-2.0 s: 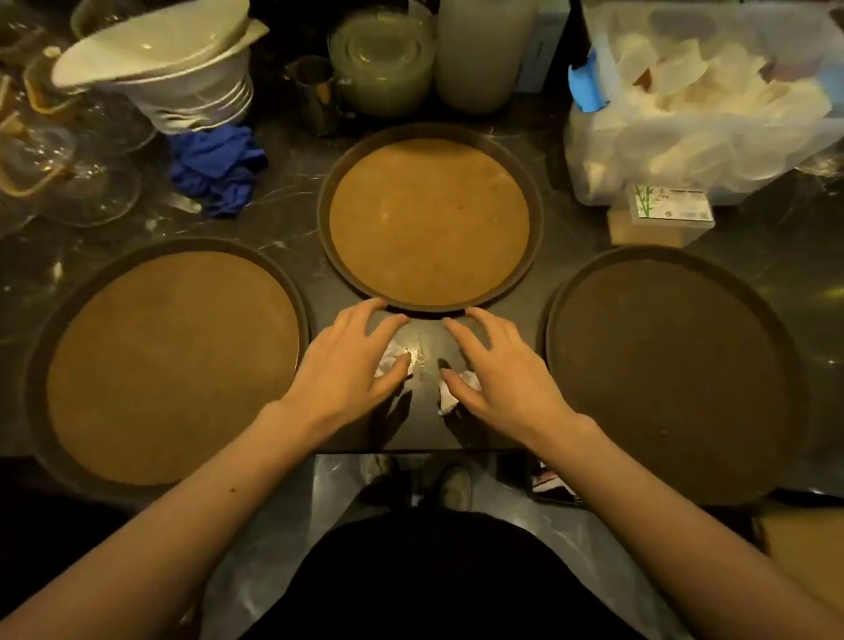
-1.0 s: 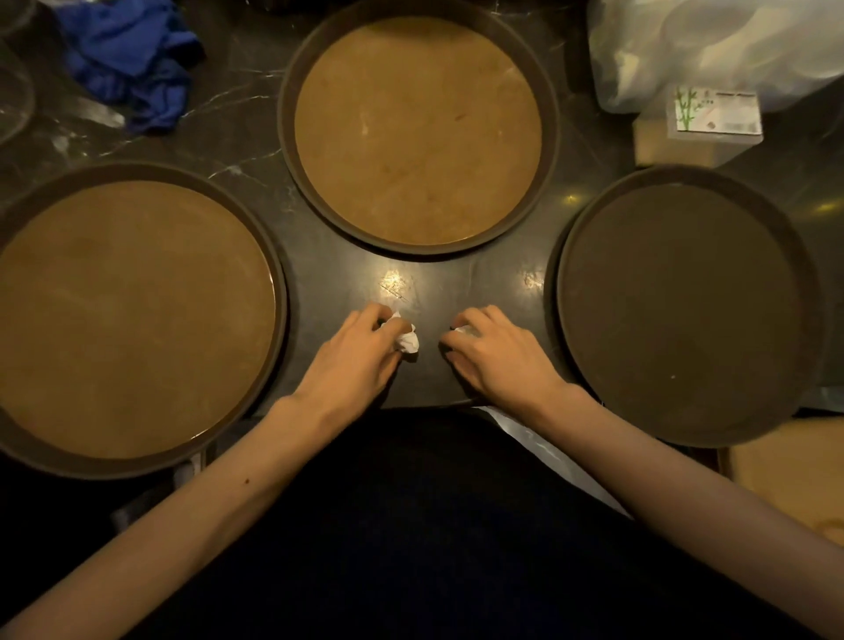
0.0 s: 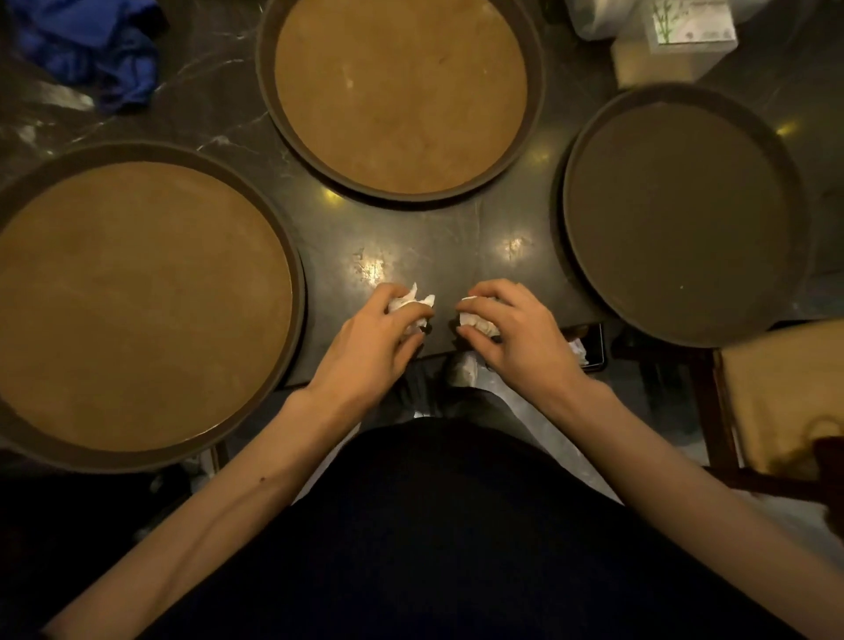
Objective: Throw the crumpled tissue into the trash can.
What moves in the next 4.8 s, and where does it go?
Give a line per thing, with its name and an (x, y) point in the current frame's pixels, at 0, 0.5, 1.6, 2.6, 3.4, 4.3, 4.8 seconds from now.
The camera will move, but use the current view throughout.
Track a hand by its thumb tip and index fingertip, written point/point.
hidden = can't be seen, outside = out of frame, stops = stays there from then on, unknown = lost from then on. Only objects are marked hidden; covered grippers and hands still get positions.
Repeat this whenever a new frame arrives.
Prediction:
crumpled white tissue: (413, 310) (491, 379) outside (737, 484) (594, 379) (556, 349) (563, 350)
crumpled white tissue: (476, 317) (555, 386) outside (776, 489) (622, 376) (582, 353) (583, 354)
left hand: (422, 335)/(429, 311) (499, 403)/(508, 378) outside/(689, 635) (743, 494)/(741, 471) (597, 384)/(596, 372) (563, 355)/(554, 341) (572, 360)/(555, 338)
right hand: (464, 330)/(461, 307) (544, 399)/(538, 376) outside (764, 492)/(757, 472) (615, 378)/(614, 368) (581, 355)/(576, 346) (585, 361)/(581, 347)

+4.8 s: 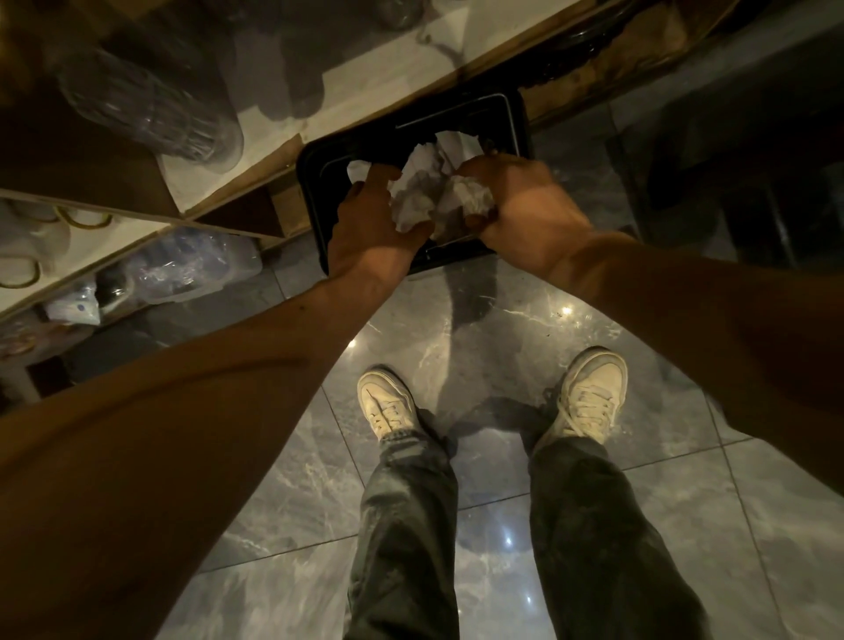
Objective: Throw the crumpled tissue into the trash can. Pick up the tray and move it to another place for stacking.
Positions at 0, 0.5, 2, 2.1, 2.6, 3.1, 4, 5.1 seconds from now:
crumpled white tissue: (414, 202) (420, 218) hidden hidden hidden hidden hidden hidden
left hand: (435, 225)/(396, 177) (436, 245)/(407, 203) unknown
right hand: (472, 219)/(461, 183) (497, 234)/(487, 191) unknown

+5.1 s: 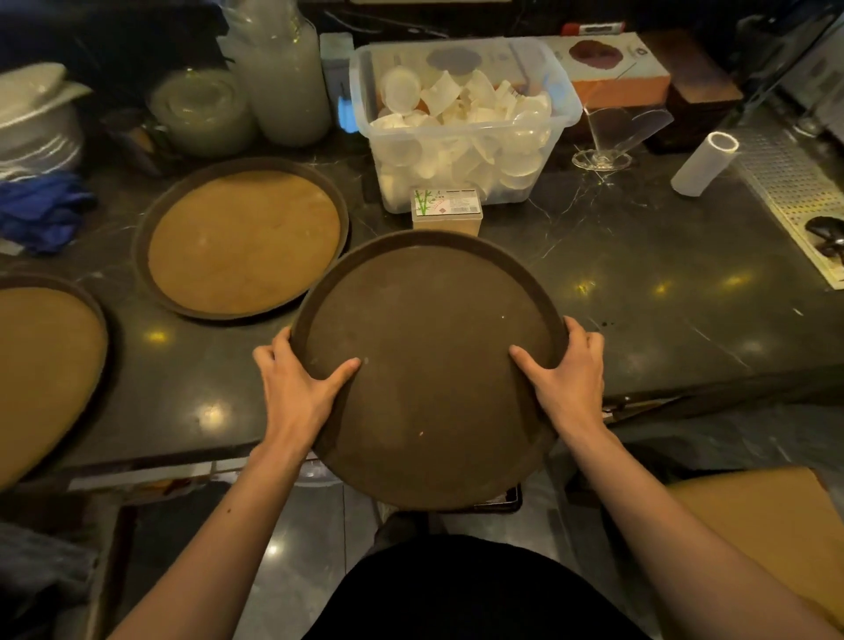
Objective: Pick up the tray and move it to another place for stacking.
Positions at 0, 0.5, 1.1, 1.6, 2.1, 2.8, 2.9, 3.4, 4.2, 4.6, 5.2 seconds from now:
dark brown round tray: (429, 368) (306, 482) outside outside outside outside outside outside outside stops
left hand: (357, 361)/(286, 329) (199, 533)/(62, 546) outside outside outside outside outside outside outside outside outside
right hand: (512, 346)/(563, 316) (390, 406)/(430, 342) (86, 534)/(149, 430) (9, 491)/(76, 402) (33, 366)/(92, 308) (42, 330)/(102, 285) (42, 331)/(100, 287) (43, 334)/(102, 290) (62, 316)/(98, 287) (64, 319)/(101, 286) (50, 348)/(115, 300)

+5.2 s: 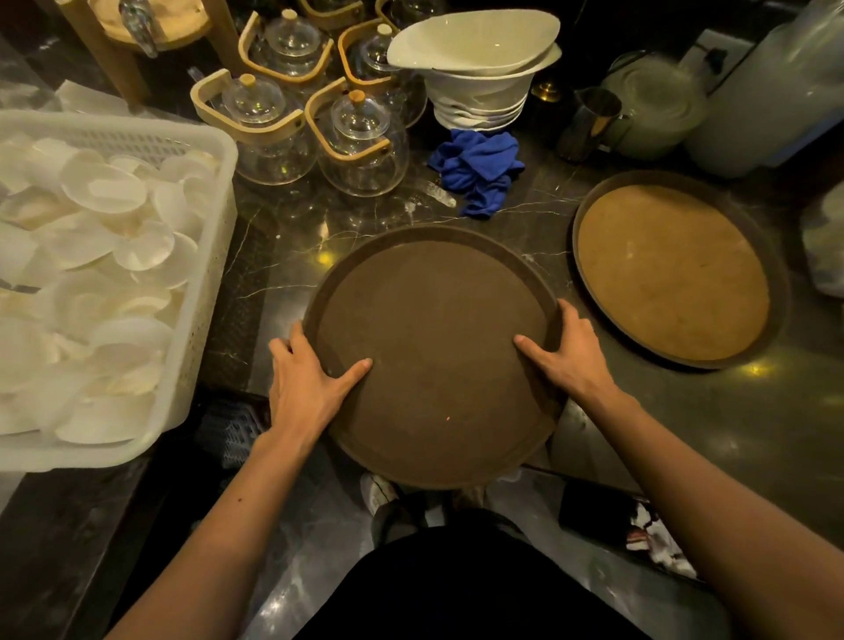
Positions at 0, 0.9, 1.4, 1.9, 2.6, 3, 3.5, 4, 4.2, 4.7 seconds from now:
dark brown round tray: (434, 356) (629, 349) (707, 313) (694, 277) (685, 271) (683, 271) (682, 271) (682, 271) (680, 272) (679, 279)
left hand: (371, 361)/(298, 320) (575, 335)/(502, 270) (666, 285)/(593, 228) (645, 239)/(594, 203) (627, 241)/(580, 209) (625, 243)/(582, 211) (622, 244)/(577, 214) (626, 243)/(579, 211) (627, 242)/(579, 209) (598, 257)/(564, 240)
right hand: (515, 337)/(560, 301) (723, 340)/(765, 318) (797, 305)/(831, 292) (779, 282)/(818, 275) (767, 273)/(807, 264) (766, 273)/(805, 265) (766, 274)/(801, 265) (790, 275)/(791, 275) (795, 279)/(789, 280) (786, 313)/(783, 319)

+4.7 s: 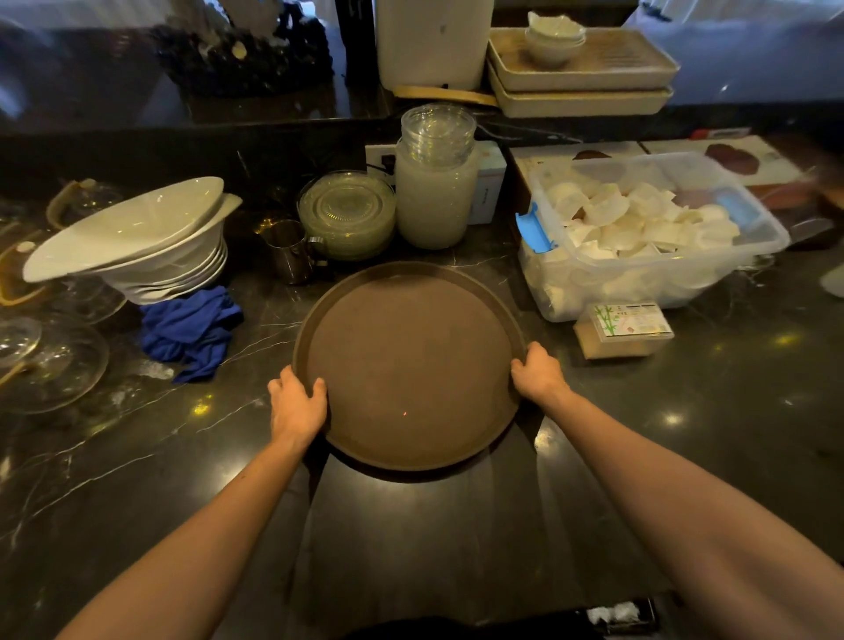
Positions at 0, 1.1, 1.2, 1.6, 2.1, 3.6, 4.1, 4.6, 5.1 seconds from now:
dark brown round tray: (411, 366) (422, 450) (416, 462) (282, 620) hidden hidden hidden hidden hidden
left hand: (321, 378)/(293, 368) (285, 462)/(283, 495) (273, 483)/(275, 513) outside unknown
right hand: (515, 361)/(523, 363) (533, 406)/(540, 421) (530, 404)/(539, 422) (434, 462)/(446, 482) outside unknown

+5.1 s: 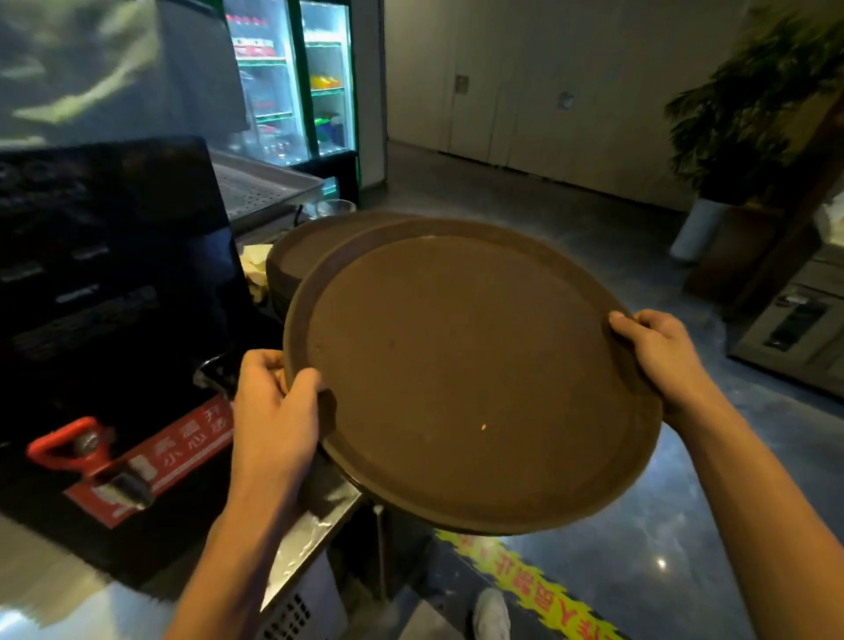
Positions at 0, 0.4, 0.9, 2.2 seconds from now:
dark brown round tray: (471, 373) (449, 270) (400, 267) (394, 256)
left hand: (319, 362)/(309, 352) (353, 278)/(349, 273) (307, 296)/(317, 302) (354, 277)/(311, 250)
right hand: (604, 301)/(603, 330) (515, 215)/(515, 237) (457, 217)/(463, 231) (491, 241)/(499, 228)

